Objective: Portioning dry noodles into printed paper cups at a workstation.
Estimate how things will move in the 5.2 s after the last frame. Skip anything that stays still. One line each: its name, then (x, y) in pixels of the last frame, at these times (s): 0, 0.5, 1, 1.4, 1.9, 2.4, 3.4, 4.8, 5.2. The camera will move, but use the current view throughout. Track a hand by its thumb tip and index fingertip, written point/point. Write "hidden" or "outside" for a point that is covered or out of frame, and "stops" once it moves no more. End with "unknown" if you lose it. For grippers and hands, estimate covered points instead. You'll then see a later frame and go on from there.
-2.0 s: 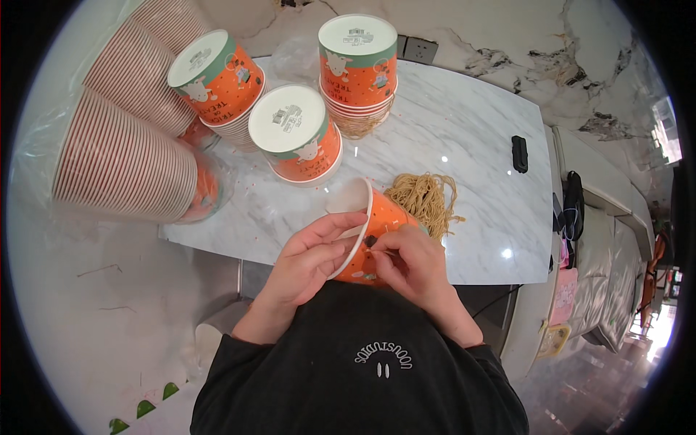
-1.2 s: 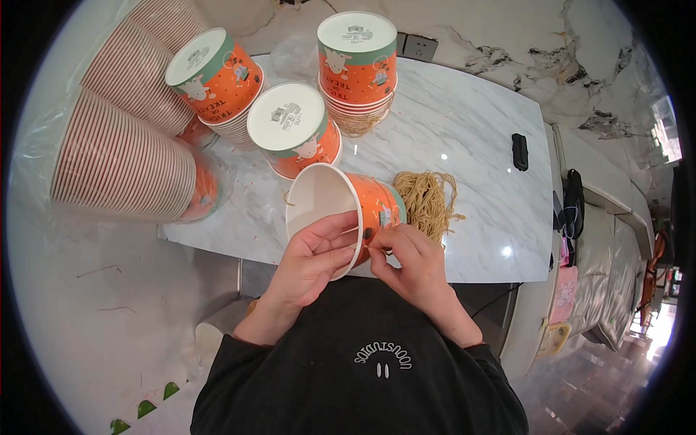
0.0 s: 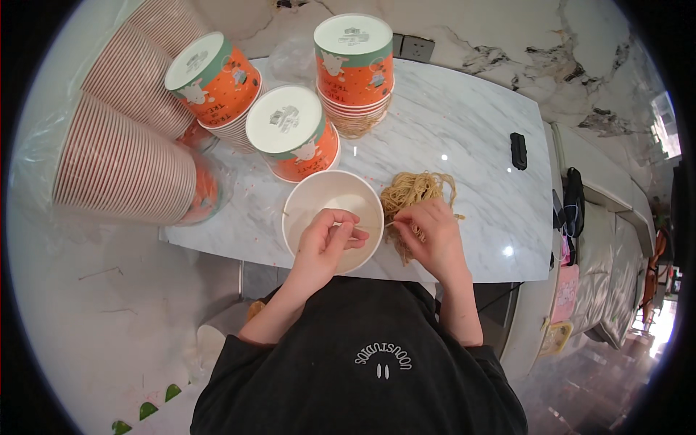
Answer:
orange printed paper bucket: (333, 221) (326, 224) (357, 265) (352, 259) (348, 267) (342, 265) (334, 267) (339, 266) (344, 268)
tan twine strand: (372, 227) (376, 215) (374, 220) (362, 204) (359, 221) (343, 220) (329, 240) (331, 232) (334, 228)
left hand: (352, 226)/(357, 224) (371, 222)/(369, 217) (366, 211)/(370, 208) (342, 192)/(339, 195) (346, 230)/(339, 223) (350, 223)/(335, 220) (341, 226)/(343, 225) (350, 224)/(351, 215) (348, 220)/(349, 212)
right hand: (400, 224)/(400, 214) (382, 224)/(382, 212) (386, 230)/(383, 223) (376, 227)/(374, 221) (370, 216)/(365, 208) (361, 215)/(361, 206) (341, 245)/(352, 233) (357, 231)/(361, 225) (356, 218)/(359, 213)

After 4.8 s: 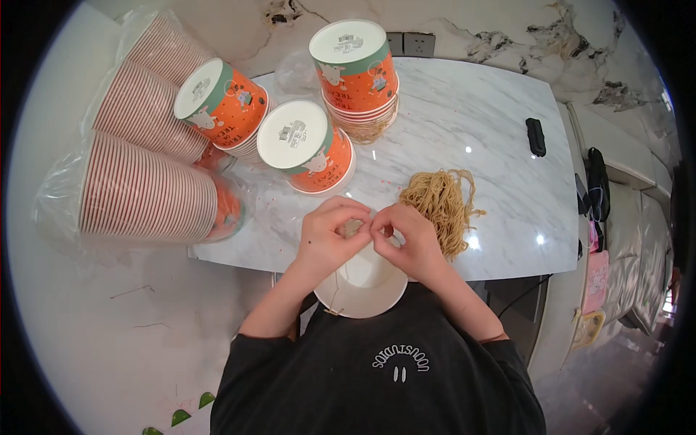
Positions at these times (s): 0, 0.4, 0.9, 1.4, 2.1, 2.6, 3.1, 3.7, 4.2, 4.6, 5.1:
tan twine strand: (350, 239) (353, 235) (355, 233) (355, 230) (356, 227) (349, 260) (348, 263) (368, 218) (372, 216) (371, 215) (371, 221)
right hand: (375, 236)/(379, 230) (373, 224)/(376, 219) (376, 222)/(377, 218) (375, 220)/(369, 212) (372, 236)/(374, 229) (373, 235)/(373, 229) (376, 233)/(377, 226) (379, 215)/(378, 210) (380, 214)/(394, 202) (379, 219)/(390, 204) (379, 219)/(389, 207)

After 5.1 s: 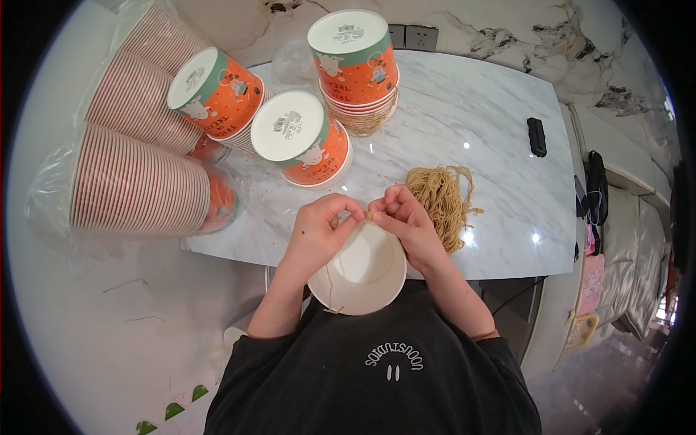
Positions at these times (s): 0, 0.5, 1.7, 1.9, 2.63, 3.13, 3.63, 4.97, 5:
tan twine strand: (365, 216) (363, 219) (360, 219) (358, 219) (362, 218) (361, 220) (357, 219) (359, 244) (360, 246)
left hand: (356, 221)/(358, 217) (358, 226)/(358, 219) (359, 227)/(354, 220) (353, 224)/(348, 221) (353, 224)/(358, 216) (360, 227)/(356, 215) (346, 229)/(340, 221) (353, 253)/(353, 237) (353, 257)/(355, 242)
right hand: (374, 215)/(385, 203) (369, 220)/(385, 209) (370, 222)/(382, 209) (364, 225)/(371, 212) (372, 220)/(378, 209) (370, 223)/(374, 215) (372, 224)/(375, 214) (365, 242)/(359, 233) (365, 243)/(359, 234)

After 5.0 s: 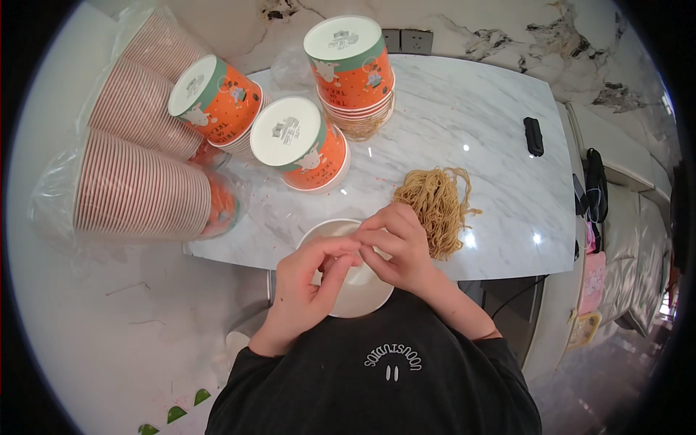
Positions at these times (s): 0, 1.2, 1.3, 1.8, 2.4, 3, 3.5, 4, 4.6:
orange printed paper bucket: (345, 269) (386, 7) (339, 30) (348, 21) (344, 60) stops
orange printed paper bucket: (298, 142) (298, 142) (298, 142) (298, 142) (298, 142) (285, 142) (273, 121) (394, 186) (331, 217)
tan twine strand: (358, 248) (362, 111) (362, 100) (354, 104) hidden hidden hidden hidden hidden
left hand: (351, 258)/(352, 243) (322, 144)/(318, 136) (338, 133)/(335, 128) (377, 141)/(363, 108) (448, 409)/(476, 416) outside outside (393, 293)/(396, 286) (327, 250)/(328, 258)
right hand: (363, 245)/(357, 236) (445, 45)/(453, 38) (405, 35)/(402, 26) (398, 34)/(395, 24) (343, 127)/(350, 105) (285, 168)/(302, 137) (285, 161)/(304, 128) (461, 203)/(434, 175) (384, 233)/(382, 228)

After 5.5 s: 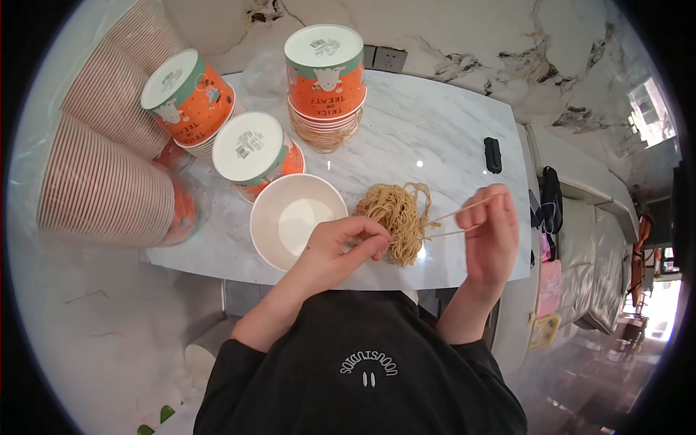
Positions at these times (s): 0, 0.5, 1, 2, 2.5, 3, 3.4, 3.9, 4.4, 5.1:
orange printed paper bucket: (299, 222) (299, 222) (299, 222) (299, 222) (305, 235) (306, 222) (309, 225) (314, 236) (322, 232) (327, 235)
tan twine strand: (440, 220) (371, 237) (355, 261) (363, 220) (350, 211) (347, 259) (350, 260) (345, 239) (352, 232) (361, 220)
left hand: (381, 245)/(386, 237) (358, 244)/(361, 249) (350, 259)/(345, 267) (361, 245)/(348, 202) (363, 256)/(325, 197) (333, 264)/(323, 209) (340, 265)/(337, 215) (335, 242)/(340, 227) (344, 237)/(348, 232) (355, 218)/(353, 209)
right hand: (493, 197)/(483, 199) (470, 199)/(480, 180) (357, 271)/(355, 256) (379, 217)/(379, 211) (356, 206)/(352, 203) (350, 225)/(347, 216) (354, 230)/(351, 221) (357, 234)/(355, 226) (367, 237)/(360, 226) (363, 233)/(360, 223)

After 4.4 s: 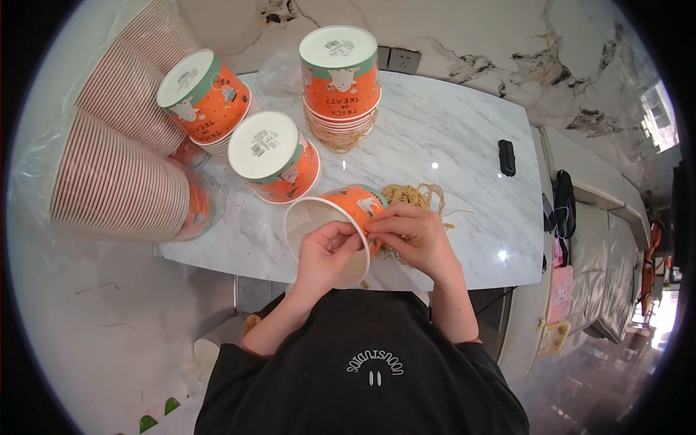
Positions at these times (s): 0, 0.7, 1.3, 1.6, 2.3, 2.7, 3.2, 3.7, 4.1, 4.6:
orange printed paper bucket: (335, 231) (339, 233) (363, 274) (359, 276) (338, 280) (334, 277) (338, 272) stops
tan twine strand: (364, 232) (373, 219) (377, 221) (367, 226) (326, 222) (314, 220) (322, 213) (328, 214) (324, 223) (330, 215)
left hand: (357, 236)/(361, 232) (367, 217)/(366, 208) (375, 234)/(377, 224) (358, 239)/(364, 232) (320, 237)/(325, 235) (318, 228)/(316, 220) (323, 220)/(317, 202) (323, 219)/(325, 209) (324, 229)/(321, 226) (322, 223)/(323, 222)
right hand: (380, 236)/(372, 225) (375, 232)/(373, 222) (385, 223)/(386, 221) (369, 222)/(373, 220) (340, 230)/(328, 213) (326, 216)/(320, 208) (327, 220)/(323, 216) (334, 220)/(336, 213) (334, 229)/(333, 221) (334, 228)/(337, 223)

